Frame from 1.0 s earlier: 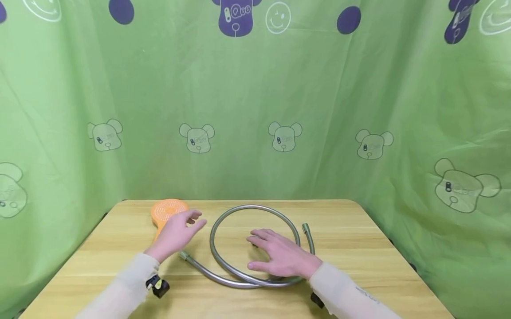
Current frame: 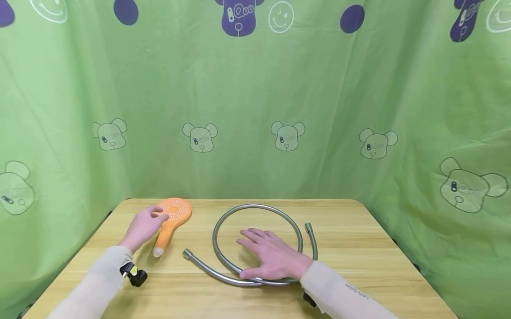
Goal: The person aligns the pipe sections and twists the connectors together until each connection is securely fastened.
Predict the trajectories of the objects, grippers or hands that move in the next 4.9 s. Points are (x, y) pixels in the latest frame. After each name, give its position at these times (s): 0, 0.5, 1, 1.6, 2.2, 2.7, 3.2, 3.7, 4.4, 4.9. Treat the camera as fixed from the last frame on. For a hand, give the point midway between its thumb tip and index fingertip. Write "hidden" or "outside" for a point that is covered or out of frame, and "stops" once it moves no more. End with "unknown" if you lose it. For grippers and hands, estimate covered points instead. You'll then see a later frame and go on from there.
left hand: (180, 211) (174, 219) (178, 220) (185, 224) (186, 226) (187, 225) (187, 224) (188, 224) stops

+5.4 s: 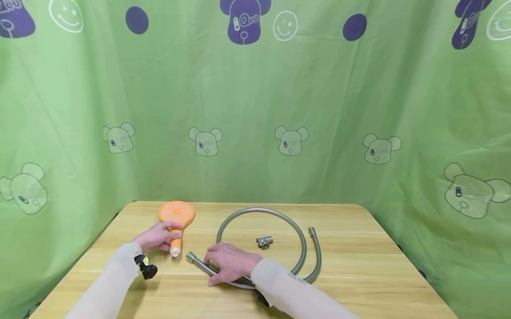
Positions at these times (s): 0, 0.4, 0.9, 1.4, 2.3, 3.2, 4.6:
right hand: (219, 273) (219, 272) (219, 270) (220, 270) (217, 264) (213, 255) (209, 246)

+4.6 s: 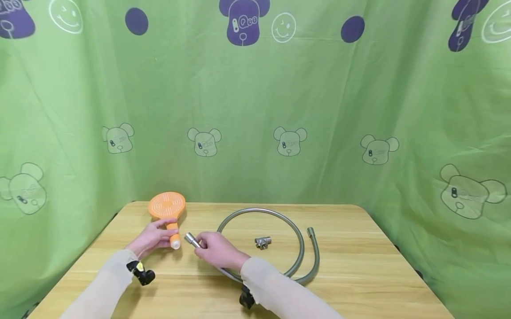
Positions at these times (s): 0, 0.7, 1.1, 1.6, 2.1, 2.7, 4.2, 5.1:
orange shower head: (169, 216) (168, 211) (164, 208) (162, 205) (160, 205) (159, 202) (151, 201) (153, 203)
left hand: (191, 224) (192, 218) (192, 215) stops

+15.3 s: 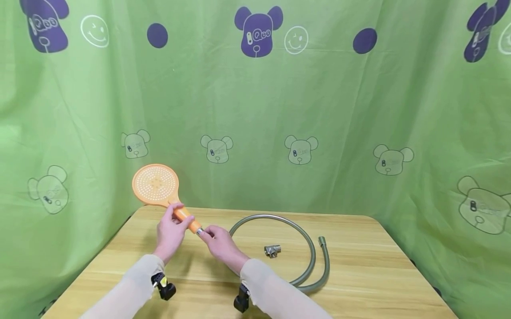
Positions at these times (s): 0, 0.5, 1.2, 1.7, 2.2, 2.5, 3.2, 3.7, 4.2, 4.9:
orange shower head: (164, 197) (163, 198) (163, 197) (164, 197) (164, 198) (164, 198) (163, 202) (164, 205) (164, 208) (163, 213)
left hand: (203, 210) (203, 210) (203, 209) (203, 210) (203, 210) (202, 209) (201, 212) (201, 215) (200, 217) (198, 221)
right hand: (214, 234) (215, 234) (214, 235) (214, 236) (213, 235) (212, 236) (215, 234) (220, 233) (226, 232) (232, 233)

